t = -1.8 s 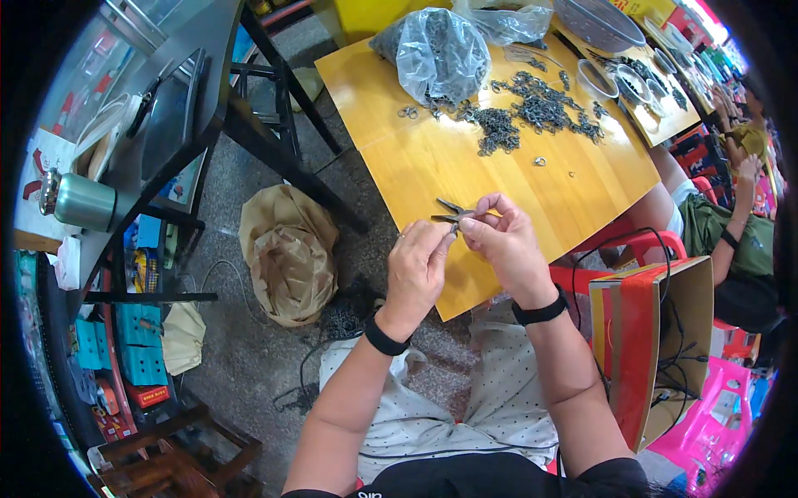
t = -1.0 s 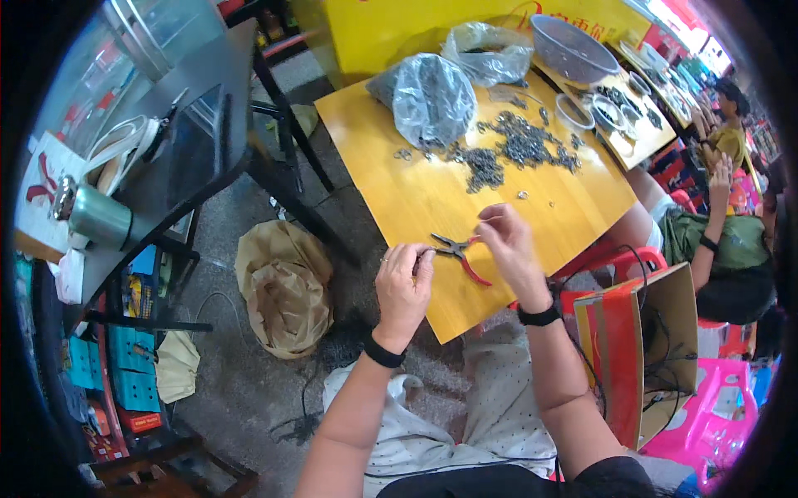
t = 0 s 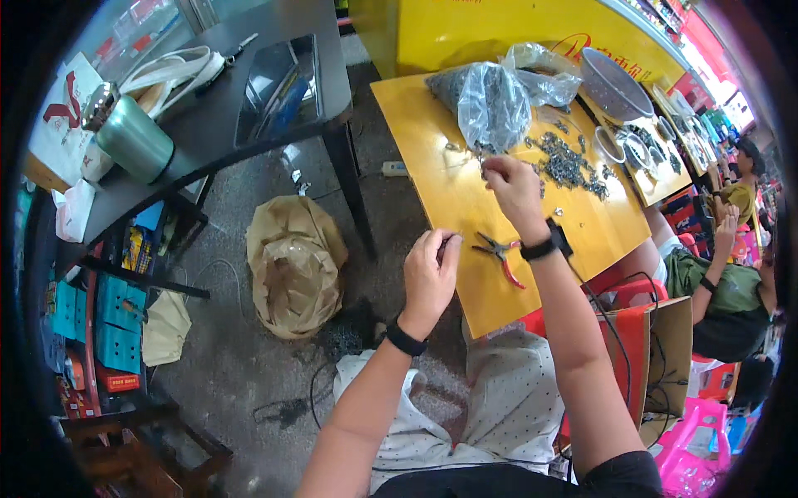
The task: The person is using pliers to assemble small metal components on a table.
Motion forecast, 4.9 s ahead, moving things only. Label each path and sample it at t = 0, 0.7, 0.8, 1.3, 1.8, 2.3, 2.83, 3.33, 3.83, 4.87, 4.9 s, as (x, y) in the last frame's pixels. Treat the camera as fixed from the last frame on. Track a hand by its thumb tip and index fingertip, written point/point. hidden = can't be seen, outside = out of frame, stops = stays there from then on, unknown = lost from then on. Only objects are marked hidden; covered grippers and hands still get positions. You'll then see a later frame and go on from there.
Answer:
short metal chain: (446, 243) (476, 247) (475, 247) (477, 249) (481, 250) (482, 258) (478, 264) (468, 258) (470, 256) (473, 263) (473, 263)
small metal clasp: (483, 166) (491, 248) (490, 249) (491, 253) (494, 250) (493, 263) (488, 274) (480, 268) hidden hidden hidden
left hand: (454, 238)/(451, 238) (474, 247)/(469, 245) (474, 248)/(469, 245) (474, 249)/(471, 246) (480, 252)/(477, 248) (479, 250)/(487, 255) (473, 251)/(482, 259) (462, 246)/(470, 250) (465, 251)/(473, 256) (472, 253)/(480, 266) (471, 253)/(480, 266)
right hand: (489, 170)/(486, 163) (491, 246)/(484, 241) (490, 247)/(484, 245) (490, 253)/(484, 254) (490, 249)/(491, 245) (492, 255)/(496, 250) (495, 256)/(502, 240) (506, 266)/(515, 245) (504, 269)/(508, 253) (492, 274)/(499, 265) (492, 275)/(498, 265)

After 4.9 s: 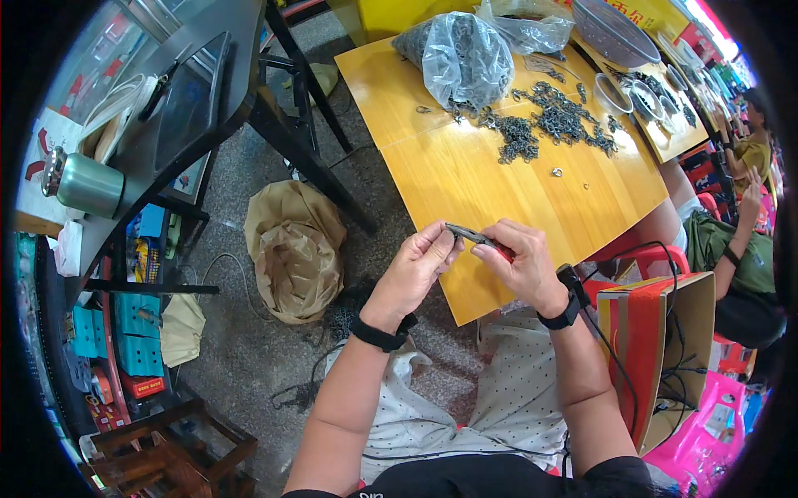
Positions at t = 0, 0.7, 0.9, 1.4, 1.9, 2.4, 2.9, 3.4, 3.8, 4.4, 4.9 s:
red-handled pliers: (483, 240) (483, 238) (482, 240) (484, 243) (483, 242) (512, 210) stops
short metal chain: (451, 242) (452, 252) (453, 256) (455, 259) (453, 257) (465, 246) (503, 190) (426, 248) (443, 237) (457, 233) (451, 234)
left hand: (448, 231)/(461, 244) (443, 235)/(453, 244) (443, 238)/(454, 245) (446, 244)/(462, 246) (445, 238)/(457, 248) (465, 239)/(467, 259) (433, 221)/(451, 223) (421, 239)/(432, 211) (428, 238)/(430, 213) (435, 232)/(445, 242) (427, 229)/(440, 239)
right hand: (475, 253)/(484, 241) (476, 254)/(483, 235) (476, 255)/(482, 235) (479, 255)/(485, 238) (479, 253)/(483, 237) (479, 245)/(477, 226) (537, 178)/(535, 177) (432, 261)/(419, 240) (452, 240)/(436, 252) (497, 215)/(474, 225) (489, 233)/(466, 232)

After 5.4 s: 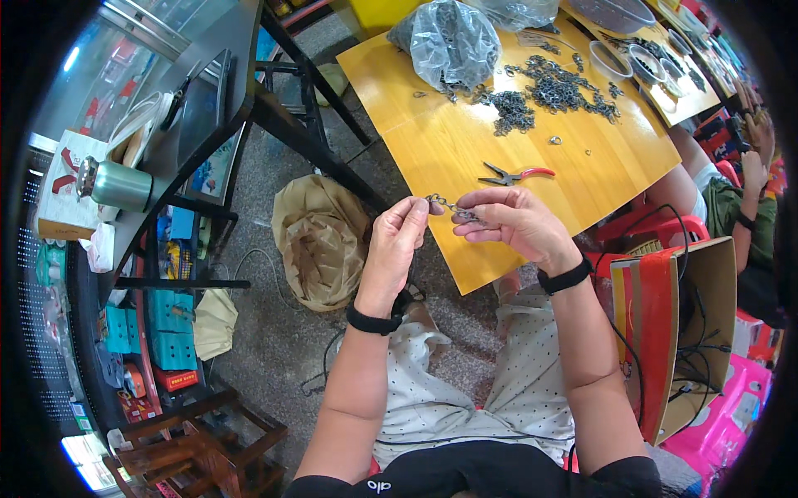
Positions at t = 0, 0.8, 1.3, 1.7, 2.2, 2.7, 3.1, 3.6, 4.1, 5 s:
short metal chain: (446, 204) (446, 205) (446, 206) (442, 206) (445, 208) (451, 214) (455, 211) (452, 215) (453, 219) (446, 211)
left hand: (424, 201)/(439, 212) (426, 202)/(444, 214) (428, 204)/(447, 215) (428, 205)/(443, 215) (431, 207)/(446, 219) (442, 212)/(451, 227) (442, 216)/(451, 226) (444, 219)/(451, 227) (446, 219)/(455, 229) (439, 207)/(442, 210)
right hand: (479, 207)/(461, 204) (470, 210)/(460, 205) (464, 216)/(453, 211) (464, 216)/(453, 216) (460, 213)/(449, 215) (459, 211)/(454, 214) (468, 203)/(463, 205) (464, 210)/(460, 213) (460, 210)/(455, 218) (458, 215)/(459, 208)

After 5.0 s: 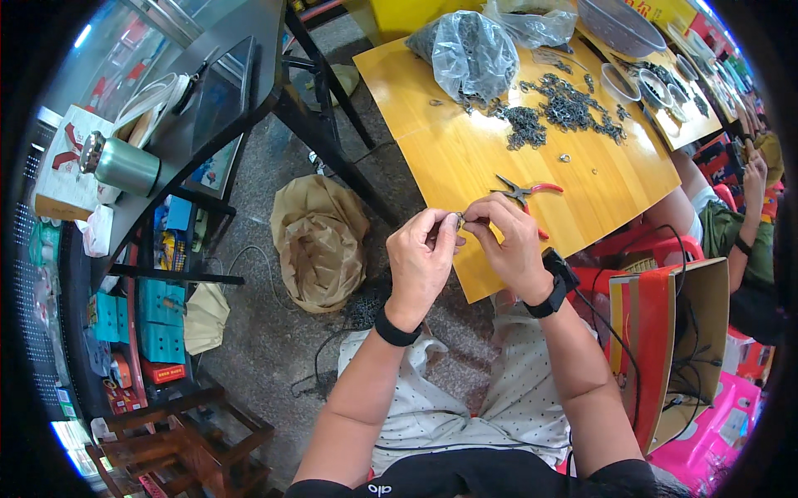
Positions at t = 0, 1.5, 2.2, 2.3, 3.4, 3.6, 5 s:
red-handled pliers: (521, 194) (505, 207) (482, 213) (486, 214) (488, 218) (486, 221) (517, 203)
short metal chain: (459, 220) (474, 216) (465, 224) (465, 221) (455, 223) (455, 217) (479, 219)
left hand: (453, 215)/(454, 219) (467, 213)/(467, 215) (455, 211)/(458, 211) (454, 210)/(456, 211) (448, 212)/(454, 216) (451, 210)/(454, 208) (475, 220)/(473, 225)
right hand: (470, 225)/(472, 218) (480, 210)/(489, 204) (476, 224)/(481, 211) (477, 225)/(482, 212) (495, 224)/(492, 209) (485, 232)/(487, 219) (486, 215)/(498, 208)

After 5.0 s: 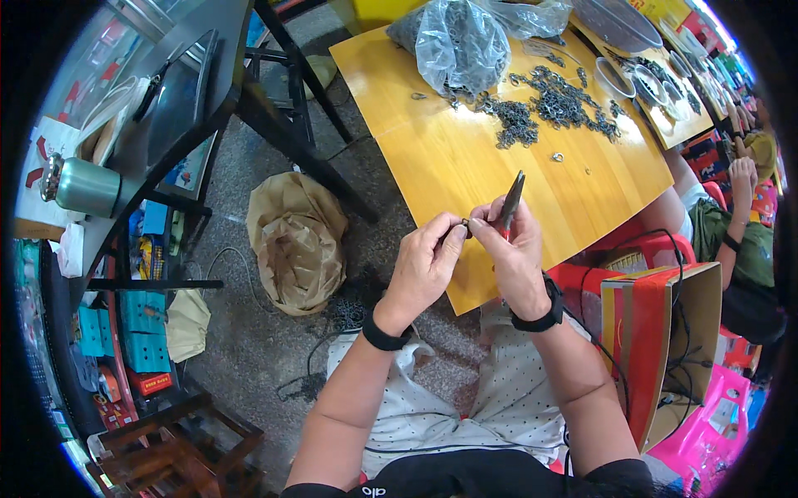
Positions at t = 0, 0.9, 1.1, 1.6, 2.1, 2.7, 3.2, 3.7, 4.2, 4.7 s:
red-handled pliers: (507, 212) (483, 229) (480, 230) (475, 233) (477, 232) (480, 235) (477, 234) (479, 230) (474, 235) (474, 235)
short metal chain: (465, 227) (445, 219) (442, 221) (438, 232) (441, 232) (443, 235) (441, 237) (447, 220) (439, 228) (440, 229)
left hand: (461, 228)/(458, 232) (441, 220)/(438, 219) (437, 223)/(438, 221) (431, 226)/(443, 234) (433, 224)/(444, 234) (436, 229)/(441, 235) (433, 229)/(438, 241) (442, 224)/(444, 228) (431, 225)/(439, 232) (432, 224)/(442, 233)
right hand: (472, 222)/(485, 215) (480, 238)/(482, 228) (479, 240)/(480, 229) (480, 238)/(480, 228) (483, 239)/(482, 228) (490, 242)/(485, 231) (486, 240)/(484, 230) (478, 240)/(480, 229) (476, 243)/(478, 235) (477, 243)/(479, 238)

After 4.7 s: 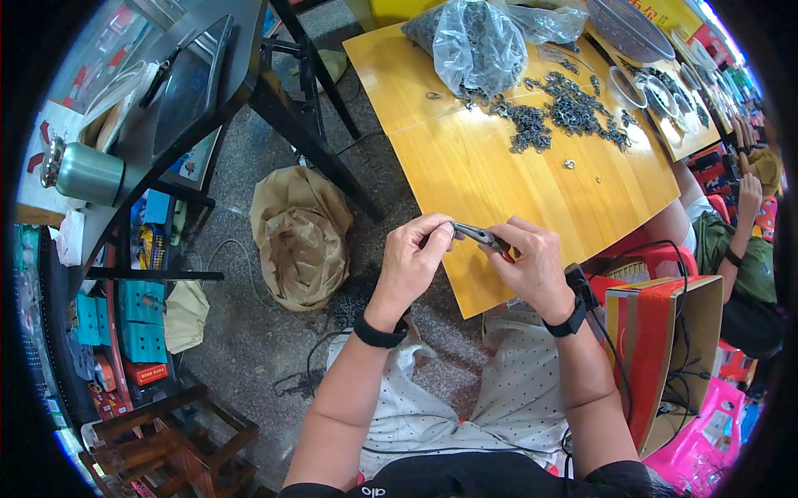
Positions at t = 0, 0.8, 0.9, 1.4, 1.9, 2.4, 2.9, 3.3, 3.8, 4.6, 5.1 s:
red-handled pliers: (487, 238) (485, 237) (496, 234) (501, 223) (521, 207) (507, 218) (530, 217) (512, 218) (520, 218) (491, 241) (492, 239)
short metal chain: (454, 230) (457, 218) (456, 220) (473, 237) (476, 233) (476, 235) (478, 227) (470, 231) (471, 231) (456, 231) (456, 234)
left hand: (447, 225)/(455, 235) (454, 225)/(457, 225) (454, 227)/(454, 223) (475, 243)/(475, 234) (472, 239)/(471, 236) (474, 239)/(470, 235) (469, 232)/(468, 229) (463, 229)/(461, 229) (462, 231)/(462, 230) (449, 224)/(449, 226) (449, 226)/(451, 230)
right hand: (490, 247)/(492, 241) (480, 250)/(483, 241) (484, 249)/(484, 244) (486, 232)/(492, 222) (499, 224)/(504, 220) (486, 236)/(495, 228) (489, 229)/(510, 223) (475, 232)/(494, 229) (479, 232)/(499, 229) (486, 253)/(489, 239) (491, 249)/(491, 238)

